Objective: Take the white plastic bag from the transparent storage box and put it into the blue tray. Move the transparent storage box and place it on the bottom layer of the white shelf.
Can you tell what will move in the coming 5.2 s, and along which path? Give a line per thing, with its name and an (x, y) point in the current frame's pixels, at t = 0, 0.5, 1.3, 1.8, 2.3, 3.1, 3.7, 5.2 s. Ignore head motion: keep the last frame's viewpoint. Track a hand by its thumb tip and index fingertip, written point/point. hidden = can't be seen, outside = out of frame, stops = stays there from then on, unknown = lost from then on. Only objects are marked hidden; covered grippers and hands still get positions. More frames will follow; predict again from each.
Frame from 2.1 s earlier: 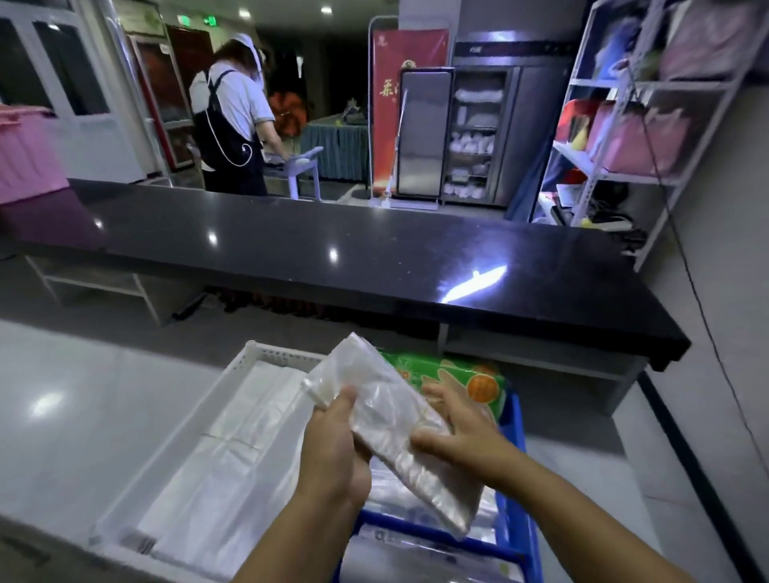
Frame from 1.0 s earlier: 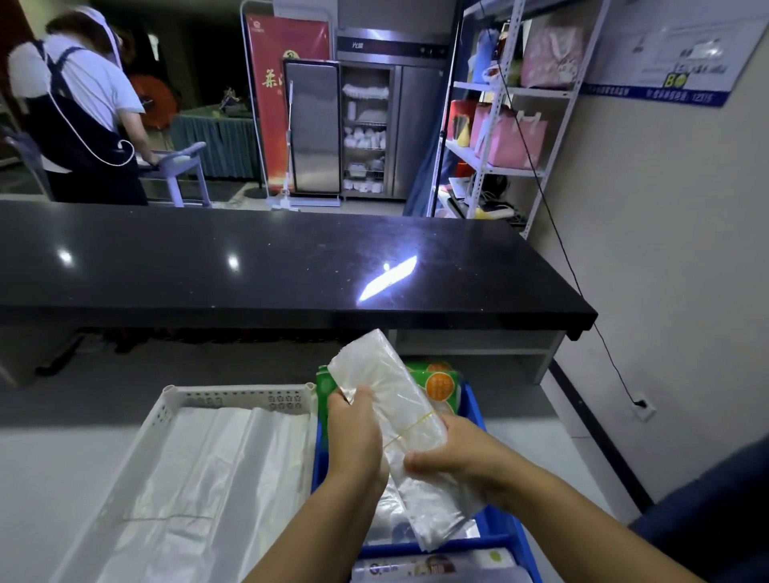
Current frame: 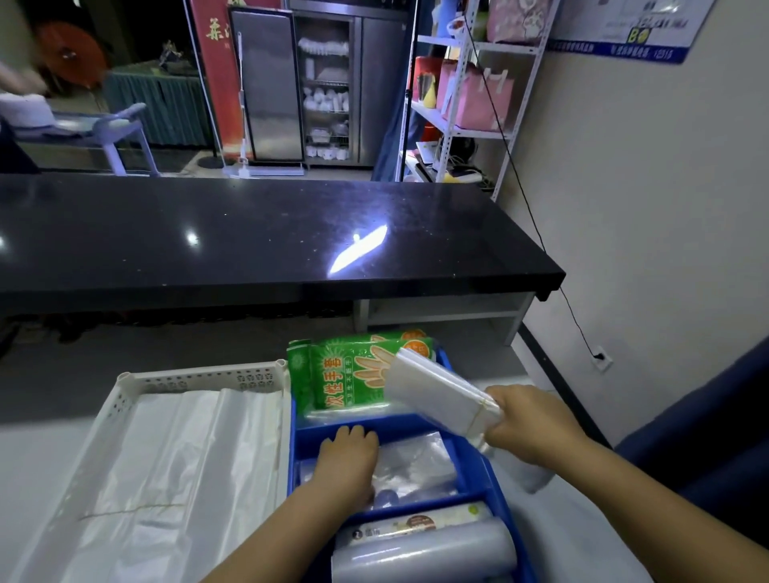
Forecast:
white plastic bag bundle with rubber band: (463, 411) (371, 417) (364, 457) (381, 444) (370, 442) (386, 422) stops
folded clear plastic bags: (396, 471) (394, 485) (389, 488) (389, 475) stops
left hand: (372, 482)/(368, 443) (370, 487)/(370, 470) (352, 474)/(354, 469) (344, 466)/(355, 442) (295, 500)/(306, 472) outside unknown
right hand: (480, 431)/(477, 418) (414, 422)/(399, 397) (399, 441)/(385, 423) (405, 436)/(404, 438) (445, 441)/(436, 438) outside unknown

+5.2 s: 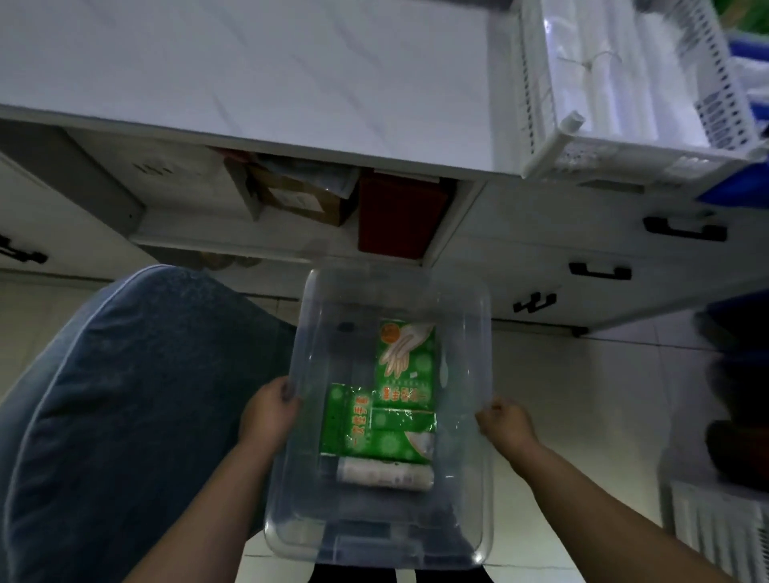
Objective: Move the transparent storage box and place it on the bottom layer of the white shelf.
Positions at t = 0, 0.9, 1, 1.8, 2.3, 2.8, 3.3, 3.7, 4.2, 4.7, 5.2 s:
transparent storage box: (384, 415) outside outside outside outside outside outside outside outside outside outside
left hand: (298, 396)/(296, 389) (688, 457)/(676, 448) (753, 470)/(740, 459) outside outside outside outside outside outside outside outside
right hand: (479, 418)/(479, 422) outside outside outside outside outside outside outside outside outside outside

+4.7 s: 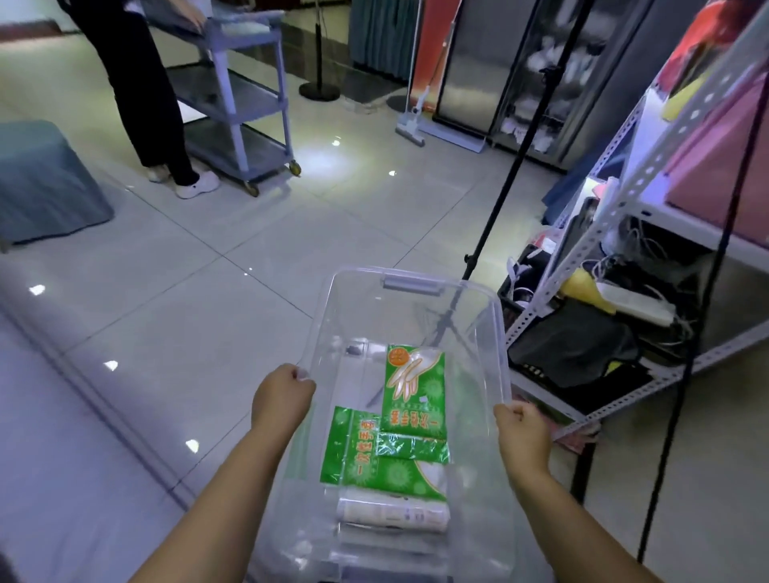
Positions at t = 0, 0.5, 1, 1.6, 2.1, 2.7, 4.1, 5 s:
transparent storage box: (399, 427) (371, 293) (301, 212) (336, 161) (405, 134) (458, 131) (486, 226) (485, 229)
left hand: (302, 382)/(306, 382) (292, 272)/(296, 270) (237, 196)/(235, 196) (293, 136)/(293, 130) (369, 112)/(372, 109) (435, 111)/(434, 116) (464, 214)/(464, 213) (529, 194)/(532, 197)
right hand: (499, 409)/(499, 419) (439, 272)/(443, 278) (355, 195)/(356, 197) (385, 159)/(386, 159) (445, 140)/(444, 138) (492, 138)/(490, 134) (509, 238)/(511, 242) (547, 211)/(549, 214)

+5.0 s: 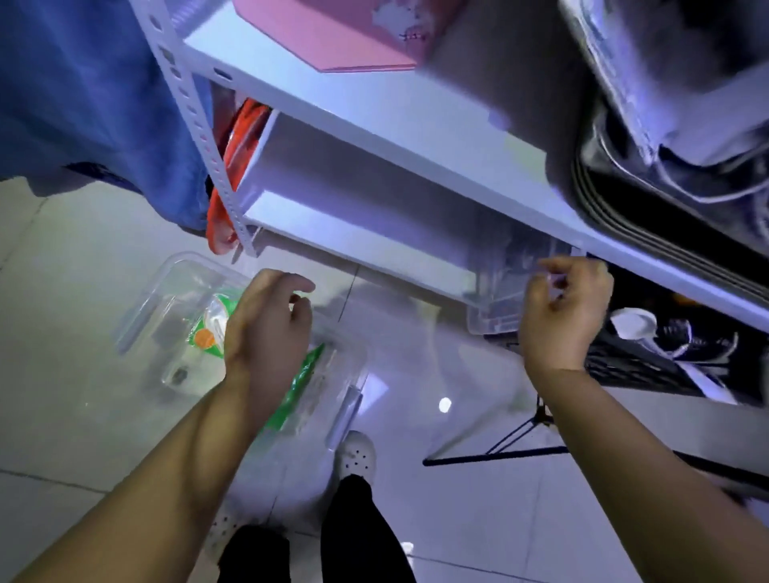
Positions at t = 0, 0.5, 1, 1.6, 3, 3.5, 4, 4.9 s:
transparent storage box: (228, 361) (228, 361) (228, 361) (228, 361) (293, 380) (292, 377) (291, 378) (408, 375)
transparent box lid: (511, 274) (516, 289) (376, 325) (271, 365) (301, 360) (300, 361) (300, 361) (403, 358)
left hand: (293, 302)/(307, 288) (338, 336)/(353, 327) (324, 403)/(379, 367) (178, 506)/(207, 480) (203, 392)/(171, 359) (206, 378)/(172, 365) (202, 382)/(176, 364) (314, 280)/(288, 242)
right hand: (547, 277)/(538, 268) (547, 279)/(551, 300) (424, 505)/(443, 487) (331, 493)/(344, 468) (381, 399)/(384, 406) (382, 400)/(390, 403) (385, 393)/(393, 390) (512, 449)/(505, 453)

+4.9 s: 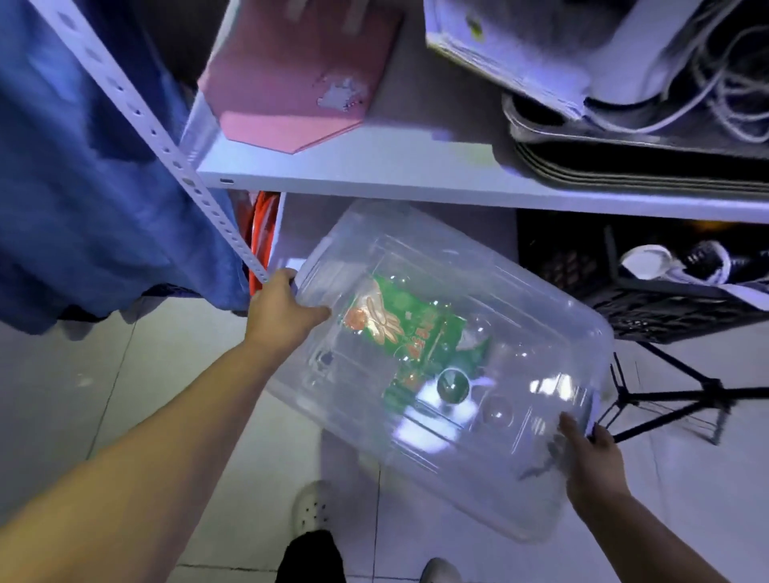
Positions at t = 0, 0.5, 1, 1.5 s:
transparent storage box: (435, 367) (427, 314) (371, 258) (347, 234)
transparent box lid: (439, 361) (431, 311) (380, 256) (352, 225)
left hand: (330, 306)/(302, 283) (339, 282)/(322, 227) (311, 344)/(306, 348) (270, 250)/(265, 257)
right hand: (561, 413)/(559, 421) (533, 400)/(528, 418) (389, 343)/(383, 343) (375, 285)/(383, 281)

